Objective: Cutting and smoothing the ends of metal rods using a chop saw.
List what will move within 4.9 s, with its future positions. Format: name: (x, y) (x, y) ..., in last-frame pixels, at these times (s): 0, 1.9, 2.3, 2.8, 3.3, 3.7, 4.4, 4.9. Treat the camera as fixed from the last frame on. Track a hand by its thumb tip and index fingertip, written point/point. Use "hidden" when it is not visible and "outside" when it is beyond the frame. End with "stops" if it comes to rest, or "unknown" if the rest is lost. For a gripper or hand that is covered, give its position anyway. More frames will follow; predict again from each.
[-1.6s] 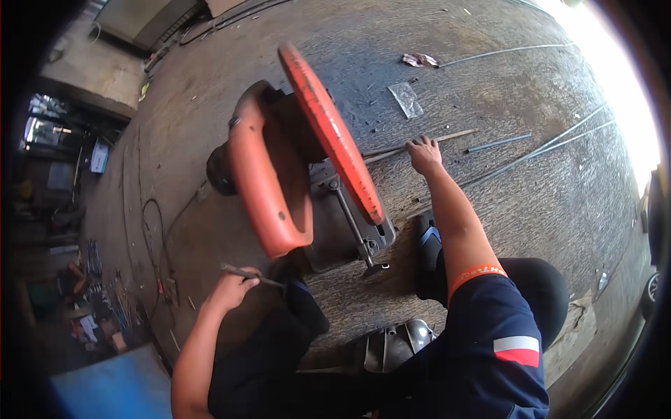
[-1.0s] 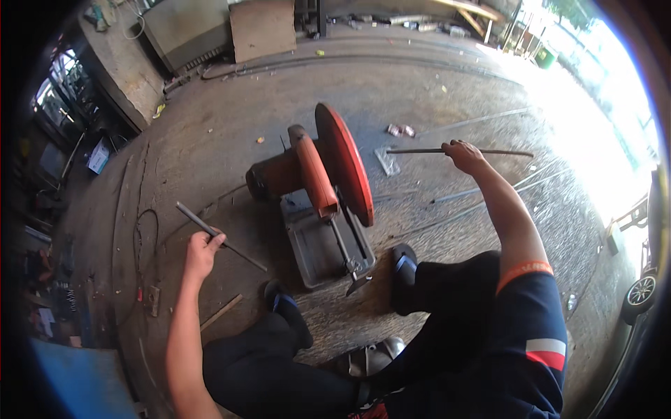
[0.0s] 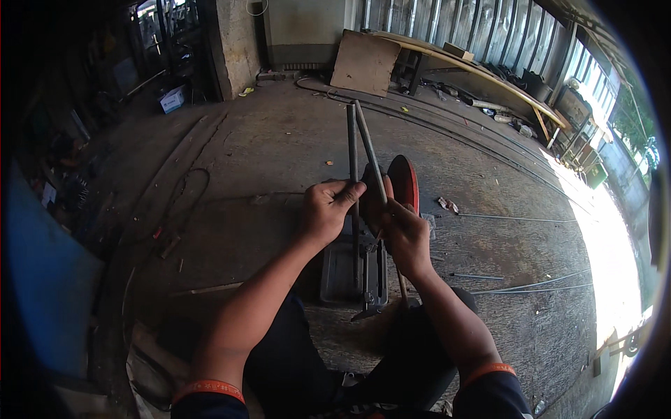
short metal rod: (354, 197) (355, 210) (351, 214) (326, 224) (320, 276) (336, 256) (341, 243) (343, 248)
long metal rod: (384, 201) (364, 209) (358, 215) (340, 231) (353, 278) (351, 257) (349, 244) (353, 248)
left hand: (361, 184)/(354, 201) (361, 184)/(360, 199) (354, 183)/(357, 195) (326, 207)/(329, 208) (312, 268)/(317, 269) (321, 250)/(323, 251) (323, 243)/(324, 240) (334, 250)/(324, 249)
right hand: (386, 219)/(382, 198) (364, 228)/(362, 209) (354, 227)/(358, 202) (339, 234)/(335, 214) (340, 284)/(334, 275) (360, 294)/(358, 284) (366, 298)/(366, 294) (375, 283)/(374, 280)

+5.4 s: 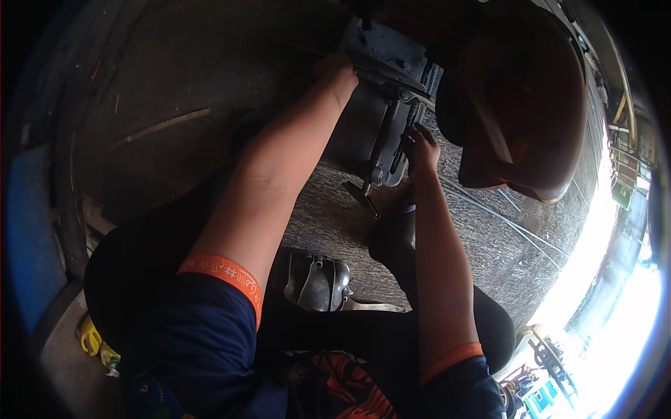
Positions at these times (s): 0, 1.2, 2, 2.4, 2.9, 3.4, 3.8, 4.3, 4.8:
short metal rod: (365, 73) (355, 71) (352, 68) (353, 68) (353, 69) (352, 70) (351, 67) stops
long metal rod: (380, 79) (369, 76) (368, 75) (367, 75) (367, 75) (367, 76) (367, 74) stops
left hand: (349, 73)/(336, 65) (328, 55)/(330, 58) (330, 54)/(327, 56) (326, 52)/(325, 56) (316, 52)/(320, 58) (316, 53)/(319, 55) (314, 52)/(315, 51) (306, 54)/(309, 48) (309, 48)/(312, 51)
right hand: (410, 129)/(412, 122) (426, 115)/(433, 110) (444, 108)/(447, 103) (445, 108)/(446, 103) (446, 107)/(447, 101) (446, 107)/(445, 103) (493, 108)/(494, 102) (548, 43)/(550, 30) (555, 47)/(552, 37)

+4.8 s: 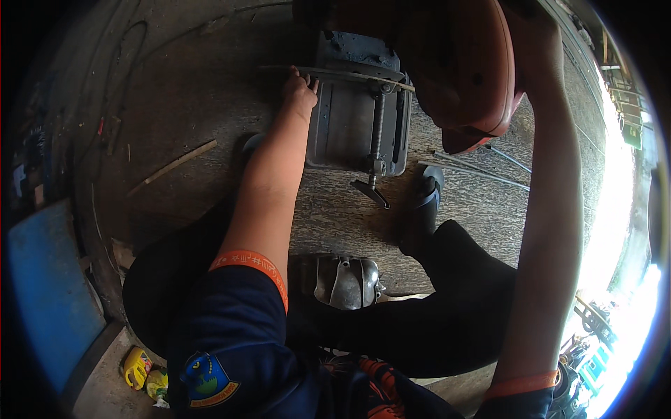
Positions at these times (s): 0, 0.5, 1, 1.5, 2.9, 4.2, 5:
short metal rod: (331, 73) (332, 74) (322, 73) hidden (279, 71) hidden hidden
long metal rod: (347, 75) (348, 76) (340, 75) hidden (279, 71) hidden hidden
red chop saw: (451, 63) (453, 63) (437, 89) (409, 112) (399, 119) (425, 137) (422, 140)
left hand: (292, 67)/(296, 69) (291, 67)/(296, 68) (287, 69)/(295, 68) (307, 81)/(309, 66) (316, 86)/(313, 71) (305, 83)/(305, 68) (304, 79)/(304, 65)
right hand: outside outside (498, 36)/(504, 10) (470, 91)/(497, 64) (464, 97)/(496, 71) (471, 100)/(501, 68) (465, 106)/(502, 71)

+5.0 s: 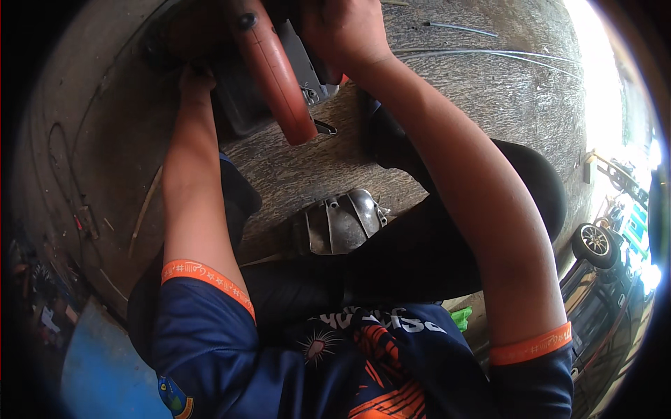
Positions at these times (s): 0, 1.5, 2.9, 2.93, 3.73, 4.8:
red chop saw: (267, 54) (259, 45) (270, 32) (273, 31) (281, 33) (275, 36)
left hand: (209, 63)/(203, 52) (213, 68)/(206, 55) (195, 60)/(204, 54) (195, 60)/(204, 54) (204, 57)/(198, 54) (218, 68)/(209, 56)

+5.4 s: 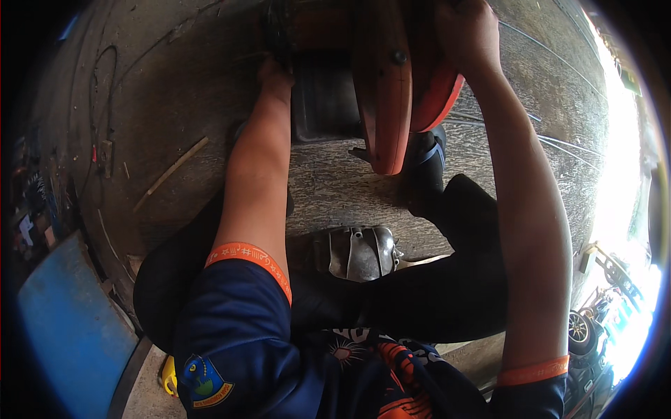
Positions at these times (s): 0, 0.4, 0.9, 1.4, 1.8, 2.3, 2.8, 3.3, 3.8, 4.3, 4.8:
short metal rod: hidden (237, 88) (222, 121) (212, 124) stops
red chop saw: (383, 68) (380, 66) (377, 61) (383, 63) (385, 62) (385, 61) (379, 54) (380, 51) (380, 48) (385, 28) (383, 25)
vise screw handle: (360, 154) (360, 154) (360, 154) (377, 167) (373, 158) (374, 175) (367, 167) (379, 164) (377, 166) (375, 153) (373, 153)
left hand: (288, 67)/(286, 53) (244, 88)/(234, 82) (227, 110)/(228, 111) (363, 150)/(371, 148) (372, 143)/(370, 141) (361, 150)/(361, 150) (356, 149)/(359, 147) (363, 143)/(368, 140) (366, 142)/(366, 138) (371, 144)/(369, 141) (351, 132)/(356, 133)

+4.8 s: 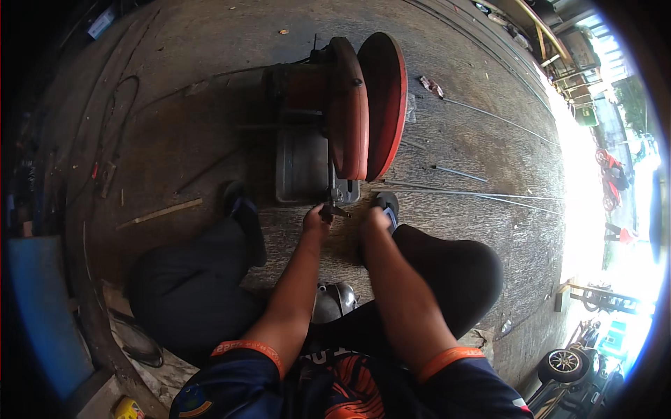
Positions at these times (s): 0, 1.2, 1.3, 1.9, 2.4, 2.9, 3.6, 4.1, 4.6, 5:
red chop saw: (344, 108) (344, 108) (344, 108) (348, 108) (350, 95) (351, 93) (346, 100) (350, 93) (370, 71) (367, 78)
left hand: (318, 202)/(323, 204) (302, 153)/(280, 144) (332, 125)/(303, 103) (363, 105)/(369, 74) (370, 59)/(368, 43) (370, 64)/(370, 46) (371, 83)/(351, 60) (377, 65)/(346, 38) (387, 27)/(372, 37) (386, 54)/(369, 41)
right hand: (364, 198)/(361, 197) (340, 205)/(329, 202) (335, 205)/(326, 202) (332, 207)/(324, 204) (325, 204)/(320, 205) (311, 207)/(315, 213) (310, 215)/(312, 214) (313, 216)/(317, 214) (392, 195)/(398, 192) (395, 51)/(414, 37)

